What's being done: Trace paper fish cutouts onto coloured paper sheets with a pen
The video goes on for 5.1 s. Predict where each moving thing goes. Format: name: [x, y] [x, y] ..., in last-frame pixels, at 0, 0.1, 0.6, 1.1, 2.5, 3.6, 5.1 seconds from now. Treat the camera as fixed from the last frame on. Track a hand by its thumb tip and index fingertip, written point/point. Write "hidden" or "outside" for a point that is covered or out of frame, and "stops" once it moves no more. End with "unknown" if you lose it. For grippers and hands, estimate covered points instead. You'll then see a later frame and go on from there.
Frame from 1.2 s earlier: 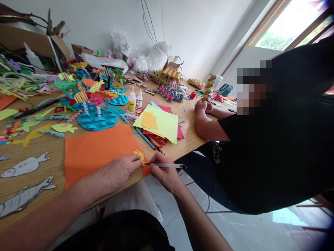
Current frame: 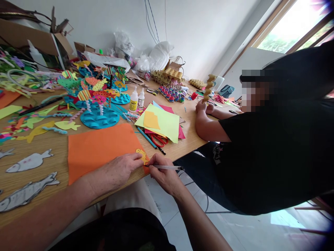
clear pen with black ends: [164, 167] [165, 165] [165, 164] [165, 163] [163, 160] [166, 164] [166, 163]
right hand: [152, 167]/[150, 168] [152, 166]/[151, 167] [152, 166]/[150, 167] [151, 166]/[150, 166] [150, 163]/[149, 164] [152, 167]/[151, 166] [153, 155]/[152, 155]

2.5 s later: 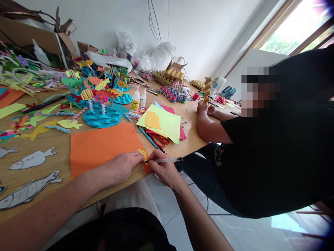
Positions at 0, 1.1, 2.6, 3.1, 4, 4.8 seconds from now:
left hand: [136, 164]/[144, 165] [136, 164]/[142, 168] [137, 165]/[144, 168] [136, 158]/[145, 164] stops
right hand: [151, 163]/[150, 164] [153, 167]/[152, 167] [154, 156]/[153, 155] [151, 157]/[150, 157] [152, 162]/[150, 162] [149, 160]/[147, 161]

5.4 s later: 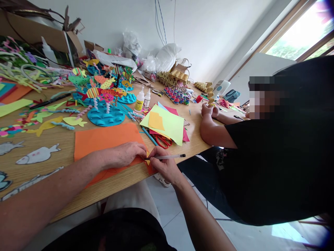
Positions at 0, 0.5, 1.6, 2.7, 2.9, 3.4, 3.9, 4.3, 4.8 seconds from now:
clear pen with black ends: [166, 158] [163, 157] [156, 174] [165, 155] [163, 155] [160, 156] stops
yellow patterned paper fish cutout: [148, 156] [144, 156] [144, 157] [121, 149] [120, 148] [115, 148] stops
left hand: [141, 158]/[148, 164] [141, 155]/[145, 161] [140, 153]/[146, 158] [113, 142]/[122, 149] [112, 149]/[128, 154] [129, 166]/[134, 172] [131, 168]/[137, 169] [131, 170]/[138, 169] [130, 171]/[138, 169]
right hand: [152, 159]/[151, 160] [150, 160]/[148, 160] [146, 166]/[144, 157] [151, 155]/[151, 154] [150, 155]/[148, 155] [147, 156]/[147, 157] [148, 156]/[147, 157] [148, 157]/[147, 158] [149, 158]/[149, 160]

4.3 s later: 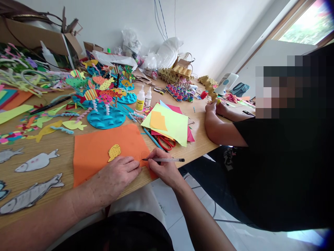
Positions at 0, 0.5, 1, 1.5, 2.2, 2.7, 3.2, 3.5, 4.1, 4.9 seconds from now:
clear pen with black ends: [163, 160] [164, 160] [169, 157] [180, 182] [166, 195] [164, 192] [165, 189] [165, 188] [163, 182] [193, 173]
yellow patterned paper fish cutout: [114, 151] [114, 151] [114, 151] [114, 151] [111, 152] [105, 156] [105, 155] [97, 161] [2, 171] [3, 172]
orange paper sheet with fish outlines: [111, 157] [111, 157] [111, 157] [111, 157] [111, 157] [111, 157] [111, 157] [111, 157] [109, 157] [127, 165]
left hand: [133, 174]/[140, 173] [131, 175]/[140, 173] [130, 175]/[141, 174] [113, 140]/[127, 142] [109, 156]/[121, 149] [108, 156]/[111, 154] [97, 159]/[109, 154] [94, 155]/[98, 152] outside/[6, 165] [77, 176]/[110, 162]
right hand: [150, 160]/[149, 162] [151, 162]/[150, 163] [153, 160]/[154, 160] [166, 166]/[162, 164] [156, 179]/[151, 175] [157, 176]/[150, 174] [157, 174]/[150, 171] [157, 174]/[151, 172] [159, 175]/[153, 170] [173, 160]/[176, 153]

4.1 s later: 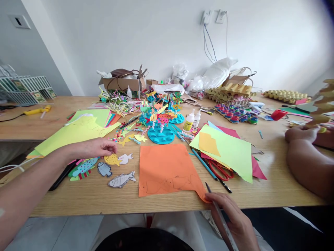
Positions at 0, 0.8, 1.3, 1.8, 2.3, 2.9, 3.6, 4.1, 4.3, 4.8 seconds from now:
clear pen with black ends: [221, 218] [273, 226] [259, 198] [197, 163] [208, 167] [195, 171] stops
orange paper sheet with fish outlines: [167, 169] [180, 182] [171, 195] [161, 194] [163, 196] [162, 191] stops
left hand: [113, 154]/[113, 157] [142, 177]/[165, 174] [158, 201]/[169, 207] unknown
right hand: [214, 206]/[207, 198] [234, 195]/[238, 188] [230, 175]/[228, 171] [190, 160]/[185, 153] [195, 155]/[192, 152] [185, 164]/[180, 163] [182, 165]/[176, 163] [182, 165]/[177, 163] [183, 164]/[178, 162] [185, 165]/[180, 163]

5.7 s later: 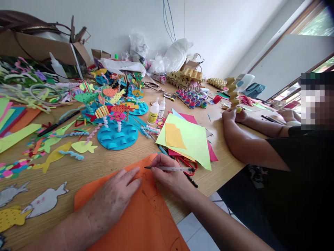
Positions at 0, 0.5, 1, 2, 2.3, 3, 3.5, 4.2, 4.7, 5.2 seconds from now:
clear pen with black ends: [169, 169] [168, 178] [168, 178] [173, 177] [176, 173] [169, 178] stops
right hand: [154, 169]/[152, 170] [153, 176]/[151, 177] [153, 176]/[151, 178] [158, 173]/[155, 174] [160, 172]/[157, 172] [154, 176]/[151, 178] stops

